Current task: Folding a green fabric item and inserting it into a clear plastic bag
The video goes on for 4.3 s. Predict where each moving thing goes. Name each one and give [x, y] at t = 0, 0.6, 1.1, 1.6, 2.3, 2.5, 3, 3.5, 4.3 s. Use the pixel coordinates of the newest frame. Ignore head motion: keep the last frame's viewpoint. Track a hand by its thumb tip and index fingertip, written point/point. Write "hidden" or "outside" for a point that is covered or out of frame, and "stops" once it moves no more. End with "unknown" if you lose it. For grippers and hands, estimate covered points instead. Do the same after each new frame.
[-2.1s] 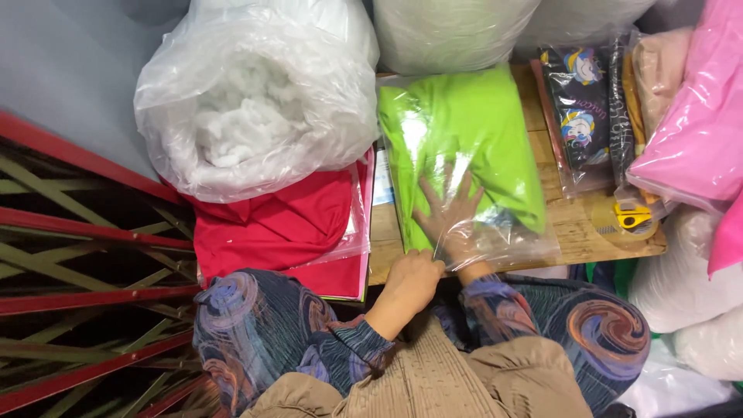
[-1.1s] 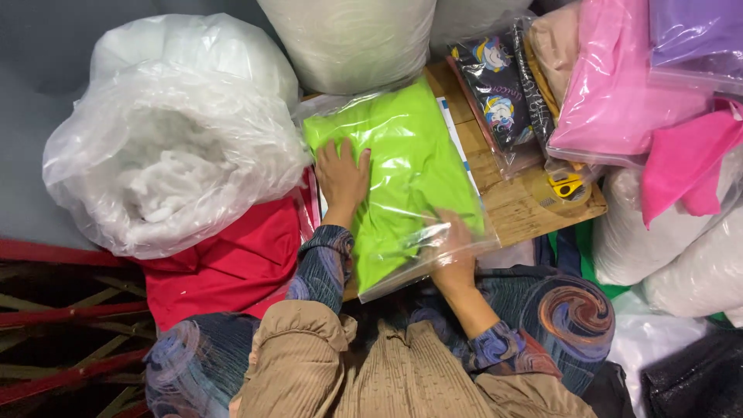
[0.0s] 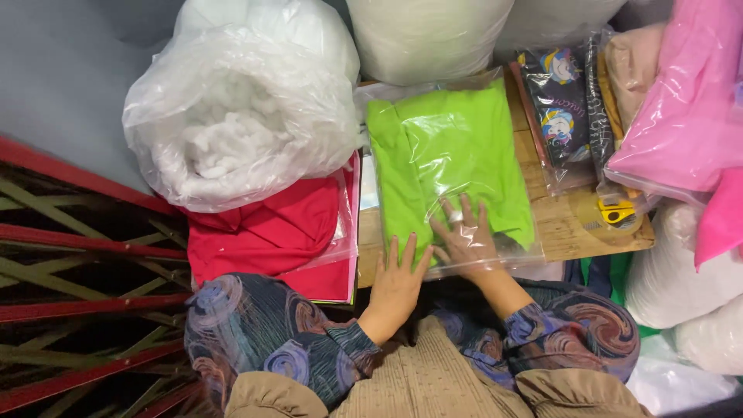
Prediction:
green fabric in clear plastic bag: [449, 174] [452, 170] [453, 168] [456, 165] [460, 168] [454, 166] [464, 174] [455, 173] [444, 172]
left hand: [417, 279]/[431, 248] [464, 298]/[461, 290] [435, 205]/[407, 187] [454, 180]/[438, 156] [475, 250]/[479, 207] [432, 231]/[443, 205] [467, 220]/[461, 208] [478, 267]/[468, 236] [440, 183]/[423, 156]
right hand: [435, 247]/[428, 217] [431, 218]/[433, 191] [489, 227]/[491, 227] [459, 213]/[467, 192] [501, 239]/[495, 219] [511, 231]/[501, 222] [496, 225]/[497, 202] [491, 288]/[468, 272] [440, 140]/[457, 120]

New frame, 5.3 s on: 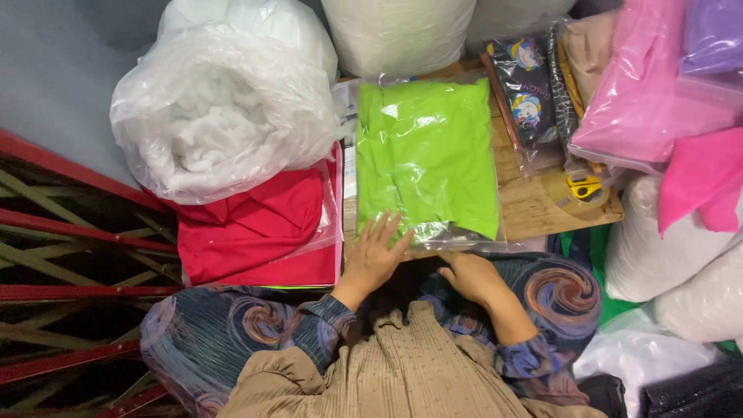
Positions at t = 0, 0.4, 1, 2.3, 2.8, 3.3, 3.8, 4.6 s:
green fabric in clear plastic bag: [426, 160] [426, 154] [422, 147] [425, 153] [445, 128] [446, 207] [357, 216] [360, 215]
left hand: [404, 251]/[412, 231] [426, 238]/[431, 210] [416, 207]/[408, 192] [372, 216]/[352, 195] [420, 179]/[380, 139] [338, 251]/[334, 221] [301, 219]/[255, 194] [352, 216]/[335, 193]
right hand: [444, 269]/[444, 261] [463, 222]/[459, 209] [463, 199]/[462, 187] [430, 217]/[437, 193] [500, 169]/[503, 163] [561, 160]/[551, 127] [469, 141]/[495, 123] [361, 212]/[369, 183]

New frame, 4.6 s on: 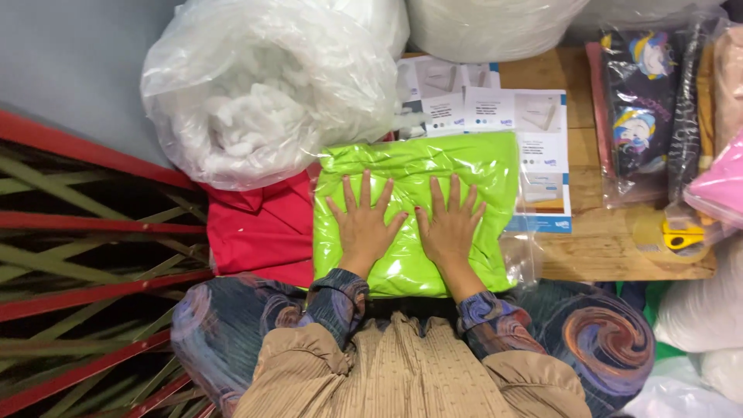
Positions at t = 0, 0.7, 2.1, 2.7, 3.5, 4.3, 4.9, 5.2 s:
green fabric in clear plastic bag: [416, 214] [411, 211] [455, 257] [461, 186] [480, 178] [474, 186] [466, 191] [472, 193]
left hand: [408, 214]/[392, 184] [365, 213]/[344, 179] [410, 236]/[432, 229] [430, 229]/[442, 195] [428, 256]/[432, 200] [446, 294]/[437, 292] [422, 284]/[423, 267] [395, 282]/[398, 274]
right hand: [416, 209]/[432, 179] [451, 198]/[459, 169] [494, 228]/[519, 182] [515, 188]/[548, 159] [580, 156]/[639, 124] [453, 287]/[461, 287] [450, 269]/[451, 266] [444, 264]/[439, 253]

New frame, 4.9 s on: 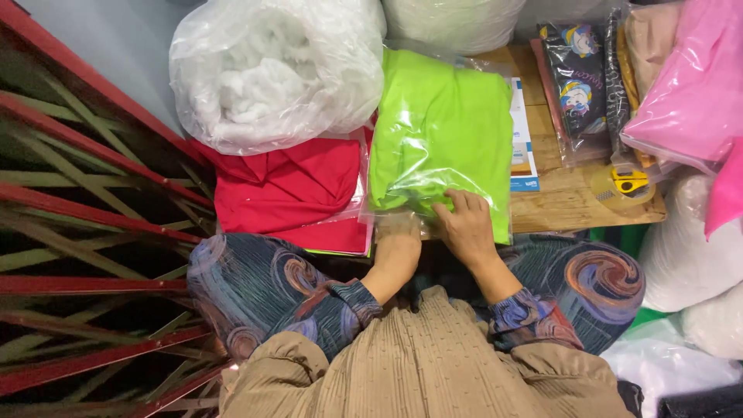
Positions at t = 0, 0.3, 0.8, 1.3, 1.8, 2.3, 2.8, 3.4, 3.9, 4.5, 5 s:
green fabric in clear plastic bag: [442, 142] [447, 144] [447, 145] [452, 141] [457, 148] [466, 115] [455, 144] [463, 167] [461, 210] [450, 177] [436, 184]
left hand: [411, 231]/[410, 216] [387, 230]/[389, 223] [400, 190]/[400, 181] [399, 194]/[398, 189] [426, 231]/[417, 216] [398, 159]/[401, 147] [400, 206]/[390, 202] [415, 128]/[409, 132] [416, 153]/[409, 147] [376, 170]/[364, 155] [417, 164]/[390, 130]
right hand: [434, 210]/[435, 209] [429, 213]/[424, 204] [439, 200]/[439, 198] [475, 212]/[477, 197] [484, 235]/[496, 194] [532, 184]/[545, 168] [529, 206]/[525, 183] [515, 142]/[526, 150] [556, 155]/[553, 172] [570, 168]/[564, 161] [473, 156]/[495, 134]

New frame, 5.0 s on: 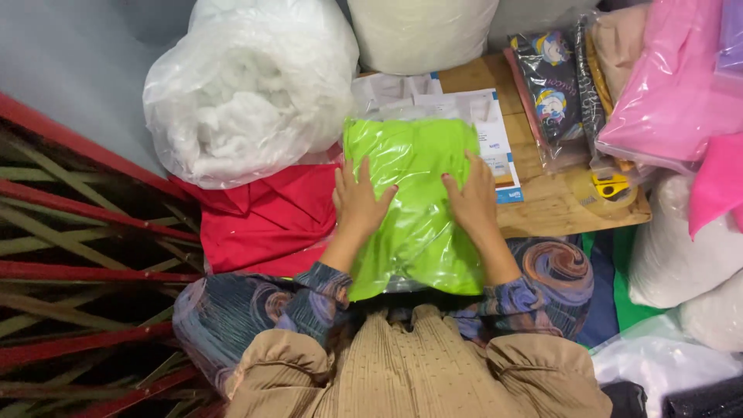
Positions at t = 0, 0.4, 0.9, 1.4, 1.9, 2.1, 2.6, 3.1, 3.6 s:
green fabric in clear plastic bag: [413, 206] [410, 199] [408, 199] [412, 206] [419, 204] [416, 180] [493, 222] [440, 216] [437, 193]
left hand: [393, 187]/[364, 157] [404, 177]/[391, 152] [403, 178]/[389, 150] [385, 188]/[371, 169] [376, 253]/[349, 220] [392, 198]/[381, 159] [386, 208]/[380, 178] [365, 201]/[364, 186] [361, 178]/[355, 159]
right hand: [446, 175]/[465, 151] [414, 166]/[427, 142] [408, 166]/[422, 140] [422, 198]/[431, 165] [430, 294]/[425, 242] [477, 242]/[470, 207] [571, 189]/[568, 161] [544, 174]/[537, 191] [552, 148]/[542, 130]

